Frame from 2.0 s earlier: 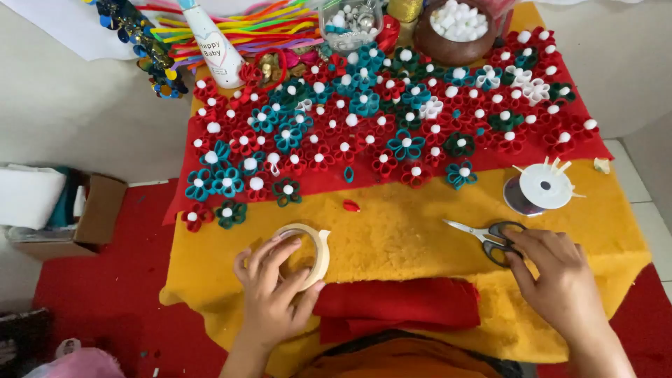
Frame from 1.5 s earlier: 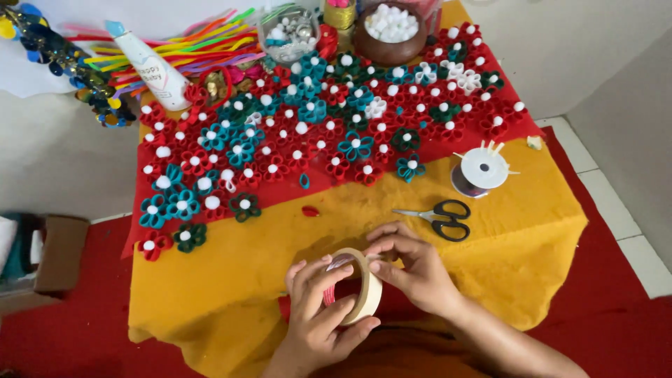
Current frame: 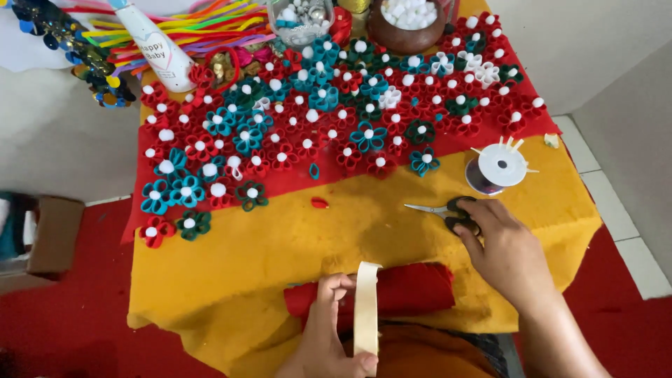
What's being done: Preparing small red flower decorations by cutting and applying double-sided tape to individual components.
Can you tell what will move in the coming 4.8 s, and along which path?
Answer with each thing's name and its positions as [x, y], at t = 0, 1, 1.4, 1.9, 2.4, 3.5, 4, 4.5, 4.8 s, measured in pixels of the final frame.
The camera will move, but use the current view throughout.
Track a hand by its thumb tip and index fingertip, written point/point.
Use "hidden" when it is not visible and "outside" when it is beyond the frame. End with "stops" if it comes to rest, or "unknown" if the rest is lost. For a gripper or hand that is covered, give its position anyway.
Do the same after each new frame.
roll of double-sided tape: [365, 313] [341, 261] [330, 255] [331, 273] [346, 294] [319, 349] [366, 271] [388, 300] [400, 322]
black-handled scissors: [448, 213] [434, 278] [411, 287] [390, 289] [439, 258] [436, 234] [434, 244] stops
left hand: [376, 355]/[358, 285] [345, 260]/[353, 240] [314, 259]/[333, 237] [321, 287]/[325, 235] [341, 295]/[374, 280] [293, 340]/[298, 325] [345, 248]/[351, 235] [362, 279]/[367, 259] [402, 359]/[395, 268]
right hand: [460, 230]/[461, 204] [429, 297]/[452, 290] [403, 303]/[432, 299] [385, 305]/[409, 300] [416, 274]/[417, 247] [452, 251]/[449, 217] [444, 245]/[445, 216] [412, 312]/[412, 308] [404, 325]/[405, 323]

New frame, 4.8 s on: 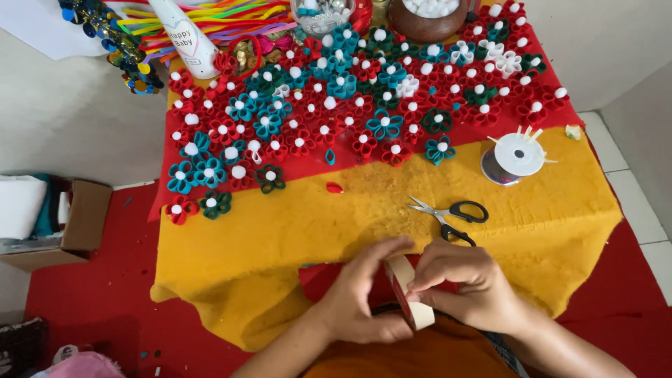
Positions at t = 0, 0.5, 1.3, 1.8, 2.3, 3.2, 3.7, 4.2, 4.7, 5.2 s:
roll of double-sided tape: [408, 292] [407, 310] [399, 307] [411, 303] [412, 305] [413, 304] [412, 306] [378, 303] [385, 305] [403, 312]
black-handled scissors: [446, 216] [446, 216] [461, 217] [482, 265] [473, 263] [451, 267] [448, 266] [452, 213] [423, 204] [420, 217]
wide piece of tape: hidden hidden hidden hidden hidden hidden [399, 245] [357, 230] [387, 244] [489, 206]
left hand: [409, 326]/[405, 242] [419, 330]/[419, 266] [410, 349]/[414, 250] [426, 342]/[421, 248] [429, 345]/[423, 250] [428, 343]/[424, 249] [427, 341]/[422, 245] [398, 329]/[374, 236] [404, 340]/[402, 262] [420, 346]/[426, 274]
right hand: [412, 294]/[413, 293] [404, 248]/[410, 245] [470, 233]/[476, 215] [504, 296]/[505, 268] [491, 293]/[503, 257] [462, 297]/[480, 263] [462, 292]/[481, 263] [467, 236]/[457, 198] [433, 226]/[435, 188] [410, 269]/[413, 275]

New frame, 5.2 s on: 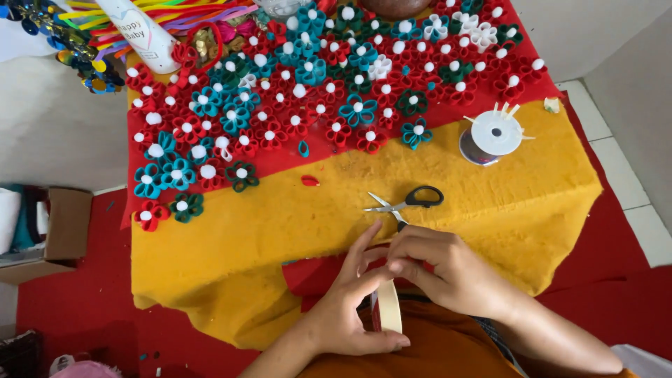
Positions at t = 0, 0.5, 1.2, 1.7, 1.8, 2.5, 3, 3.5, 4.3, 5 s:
roll of double-sided tape: [387, 310] [376, 304] [374, 308] [381, 310] [382, 311] [399, 319] [390, 318] [390, 322] stops
black-handled scissors: [400, 208] [400, 208] [400, 208] [400, 208] [400, 208] [400, 208] [423, 208] [462, 298] [449, 285] [451, 281]
wide piece of tape: [470, 197] [545, 161] [549, 111] stops
left hand: [407, 344]/[410, 268] [394, 338]/[402, 314] [393, 344]/[388, 268] [394, 356]/[366, 238] [397, 358]/[365, 236] [405, 374]/[411, 297] [399, 367]/[398, 279] [397, 369]/[379, 255] [399, 375]/[402, 271] [396, 373]/[396, 265]
right hand: [392, 265]/[397, 271] [598, 172]/[558, 157] [557, 133]/[563, 125] [433, 240]/[424, 227] [394, 275]/[385, 248] [396, 263]/[409, 277] [439, 224]/[442, 199] [487, 325]/[488, 303] [461, 311]/[480, 275] [460, 309]/[485, 267]

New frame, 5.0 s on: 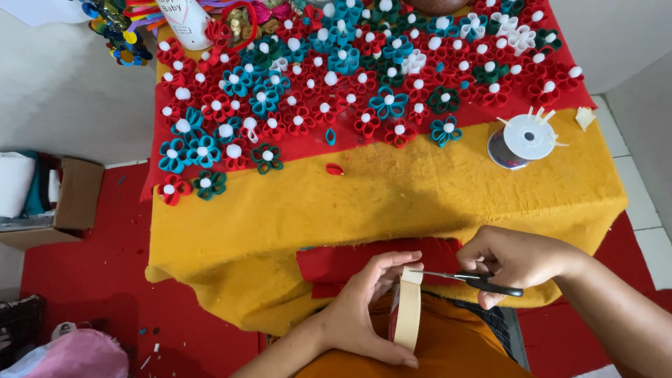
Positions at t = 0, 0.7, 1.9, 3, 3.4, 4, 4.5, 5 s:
left hand: [410, 362]/[414, 258] [399, 276]/[397, 282] [404, 274]/[401, 282] [401, 272]/[397, 279] stops

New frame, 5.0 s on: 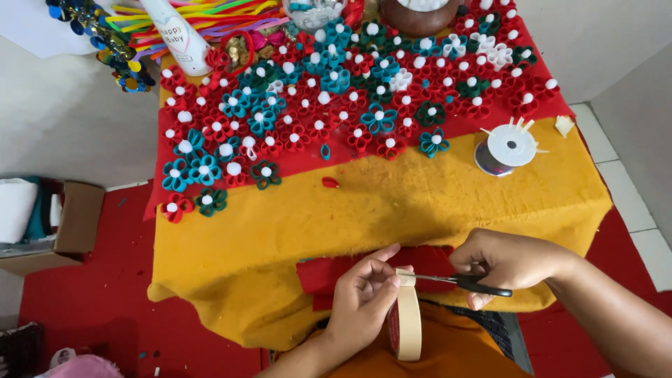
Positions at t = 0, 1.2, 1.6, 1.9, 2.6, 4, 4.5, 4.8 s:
black-handled scissors: [459, 281] [423, 190] stops
thin strip of tape: hidden [399, 274] [410, 283] hidden hidden [521, 157] [528, 158] [528, 158]
right hand: [460, 306]/[491, 273] [402, 278]/[396, 268] [401, 276]/[411, 282] [407, 273]/[415, 278] [521, 148]/[524, 156] [523, 160]/[523, 160] [550, 154]/[549, 154] [548, 169]/[551, 170]

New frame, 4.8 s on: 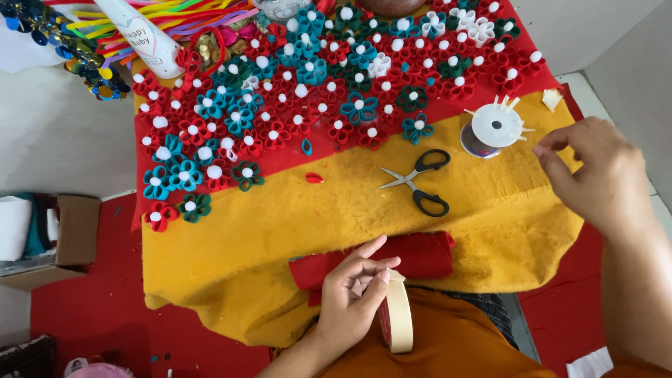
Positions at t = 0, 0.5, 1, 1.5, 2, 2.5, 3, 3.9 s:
roll of double-sided tape: [398, 314] [388, 316] [386, 321] [392, 314] [397, 316] stops
black-handled scissors: [413, 181] [419, 179] [450, 190] [449, 256] [466, 285] [459, 283] [451, 282] [450, 279]
left hand: [386, 273]/[392, 280] [370, 277]/[375, 284] [377, 294]/[393, 290] [373, 268]/[378, 275] [378, 268]/[384, 271] [379, 267]/[384, 269] [378, 267]/[388, 254] [378, 267]/[384, 270]
right hand: [544, 148]/[547, 149] [433, 202]/[436, 163] [464, 205]/[471, 188] [458, 288]/[471, 268] [483, 320]/[519, 282] [470, 312]/[508, 272] [463, 312]/[497, 275] [464, 307]/[500, 268]

